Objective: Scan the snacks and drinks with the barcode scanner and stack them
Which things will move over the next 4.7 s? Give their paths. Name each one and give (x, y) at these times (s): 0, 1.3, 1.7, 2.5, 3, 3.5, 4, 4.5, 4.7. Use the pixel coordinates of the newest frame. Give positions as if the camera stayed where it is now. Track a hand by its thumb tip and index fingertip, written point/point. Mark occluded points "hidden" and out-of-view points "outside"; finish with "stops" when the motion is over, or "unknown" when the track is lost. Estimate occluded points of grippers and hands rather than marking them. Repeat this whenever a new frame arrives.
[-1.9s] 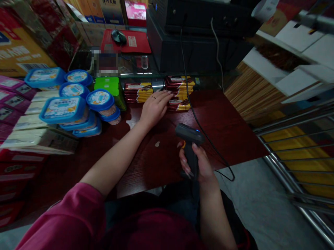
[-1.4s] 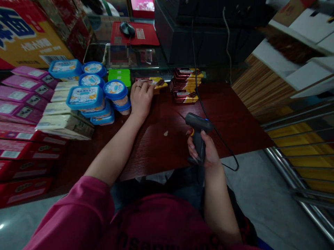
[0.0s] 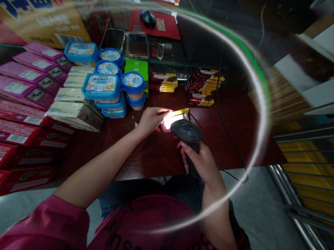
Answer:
black barcode scanner: (189, 141) (217, 142) (215, 140) (201, 141) (189, 140) (203, 142) (214, 143) stops
brown and yellow snack packet: (175, 119) (203, 93) (202, 95) (202, 95) (202, 95) (202, 95) hidden hidden hidden
brown and yellow snack packet: (164, 76) (164, 76) (167, 76) (173, 112) (172, 115) (175, 115) (203, 98) (206, 93) (205, 94)
left hand: (171, 112)/(173, 111) (196, 98)/(205, 93) (171, 85)/(175, 75) (171, 105)/(173, 102) (172, 106)/(175, 105) (175, 111)/(179, 103) (202, 104)/(211, 102) (196, 94)/(204, 89) (168, 86)/(173, 74)
right hand: (180, 142)/(181, 147) (218, 139)/(202, 143) (218, 139)/(202, 142) (196, 142)/(192, 147) (180, 145)/(182, 151) (200, 145)/(191, 147) (217, 141)/(201, 145) stops

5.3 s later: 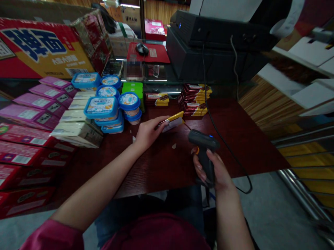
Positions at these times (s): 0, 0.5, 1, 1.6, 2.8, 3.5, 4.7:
black barcode scanner: (204, 150) (185, 151) (184, 151) (204, 151) (206, 150) (192, 156) (202, 132)
brown and yellow snack packet: (172, 122) (168, 126) (168, 126) (195, 104) (197, 104) (197, 104) hidden
brown and yellow snack packet: (157, 96) (157, 96) (157, 96) (157, 96) (167, 105) (169, 132) (194, 100)
left hand: (166, 123)/(169, 118) (163, 120)/(166, 119) (163, 121)/(166, 120) (185, 110)/(191, 104) (165, 110)/(168, 107) (167, 124)/(169, 123) (185, 104)/(193, 100)
right hand: (205, 148)/(194, 153) (176, 155)/(177, 158) (175, 154)/(177, 158) (206, 149)/(193, 153) (208, 149)/(194, 153) (183, 161)/(183, 165) (201, 126)/(194, 132)

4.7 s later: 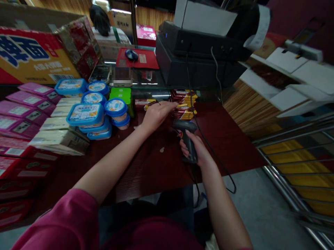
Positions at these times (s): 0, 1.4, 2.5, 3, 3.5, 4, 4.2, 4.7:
black barcode scanner: (187, 136) (177, 130) (174, 137) (184, 131) (183, 133) (181, 133) (183, 132) (176, 136)
brown and yellow snack packet: (145, 101) (153, 110) (153, 127) (181, 107) (185, 106) stops
brown and yellow snack packet: hidden (145, 103) (145, 103) (145, 103) (145, 103) (148, 104) (153, 108) (155, 125)
left hand: (171, 110)/(178, 105) (149, 116)/(152, 110) (151, 122)/(154, 118) (174, 111)/(185, 110) (171, 108)/(180, 102) (146, 110)/(147, 103) (150, 112)/(154, 111) (152, 119)/(155, 118)
right hand: (184, 130)/(180, 136) (176, 126)/(170, 131) (170, 135)/(171, 139) (181, 125)/(177, 132) (179, 127)/(176, 133) (179, 128)/(177, 136) (180, 127)/(178, 135) (174, 134)/(172, 140)

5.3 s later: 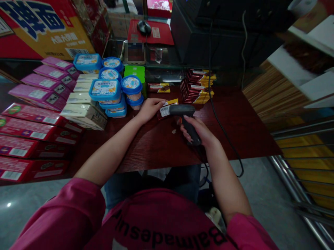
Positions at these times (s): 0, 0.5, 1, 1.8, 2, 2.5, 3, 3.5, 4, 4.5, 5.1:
black barcode scanner: (186, 118) (198, 111) (199, 114) (195, 115) (196, 114) (194, 118) (185, 124) (191, 118) (196, 117) (197, 117) (193, 117)
brown and yellow snack packet: (168, 108) (174, 91) (200, 85) (203, 88) (203, 88) (203, 88) (203, 88) (203, 88) hidden hidden hidden
brown and yellow snack packet: (159, 87) (159, 87) (159, 87) (162, 91) (165, 102) (159, 110) (159, 113) (162, 108) (204, 86) (202, 87) (205, 86)
left hand: (166, 102)/(168, 103) (167, 94)/(170, 88) (196, 93)/(209, 91) (162, 94)/(166, 91) (165, 106)/(166, 105) (154, 106)/(157, 102) (155, 108)/(159, 104) (159, 107)/(160, 97) (194, 93)/(205, 89) (199, 93)/(210, 92) (154, 95)/(162, 79)
right hand: (183, 116)/(180, 123) (198, 105)/(191, 113) (196, 106)/(191, 114) (194, 106)/(187, 116) (194, 105)/(188, 115) (194, 114)/(185, 122) (182, 122)/(180, 127) (189, 115)/(185, 122) (194, 109)/(188, 117) (195, 109)/(188, 117) (191, 112)/(185, 119)

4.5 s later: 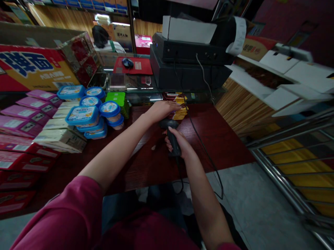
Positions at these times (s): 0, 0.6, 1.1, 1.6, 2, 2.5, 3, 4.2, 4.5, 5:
black barcode scanner: (171, 133) (167, 134) (162, 136) (165, 134) (162, 136) (162, 136) (168, 137) (166, 136) (180, 153) (204, 154)
small round cup with blue lid: (110, 111) (114, 111) (118, 111) (139, 124) (139, 128) (138, 127) (151, 117) (197, 117) stops
left hand: (173, 111)/(182, 110) (129, 116)/(134, 103) (121, 120)/(126, 109) (131, 124)/(135, 115) (136, 129)/(135, 122) (135, 128)/(134, 121) (152, 126)/(148, 115) (197, 119)/(196, 120) (198, 117)/(195, 117) (196, 119)/(197, 116)
right hand: (167, 126)/(164, 133) (164, 129)/(161, 135) (158, 133)/(159, 139) (164, 132)/(161, 138) (160, 136)/(159, 141) (160, 135)/(158, 141) (161, 129)/(160, 137) (162, 131)/(161, 141) (171, 142)/(171, 149) (206, 153)/(194, 153)

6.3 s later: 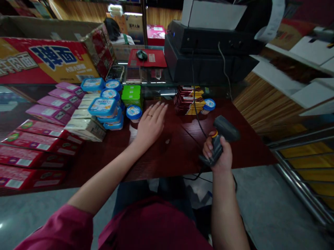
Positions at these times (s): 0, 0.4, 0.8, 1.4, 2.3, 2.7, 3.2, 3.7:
black barcode scanner: (220, 138) (182, 137) (182, 138) (179, 142) (194, 146) (240, 158) (243, 155) (233, 148)
small round cup with blue lid: (134, 113) (141, 113) (144, 113) (153, 125) (157, 122) (215, 119) (214, 121) (213, 112)
left hand: (162, 120)/(169, 106) (143, 120)/(147, 115) (145, 120)/(148, 114) (149, 121)/(149, 118) (156, 126)/(154, 120) (214, 127)/(214, 119) (212, 127)/(217, 121) (212, 116)/(217, 114)
right hand: (219, 137)/(212, 136) (178, 136)/(176, 139) (179, 137)/(178, 141) (176, 144)/(172, 146) (193, 148)/(185, 148) (238, 157)/(227, 154) (242, 153)/(230, 151) (230, 145)/(222, 143)

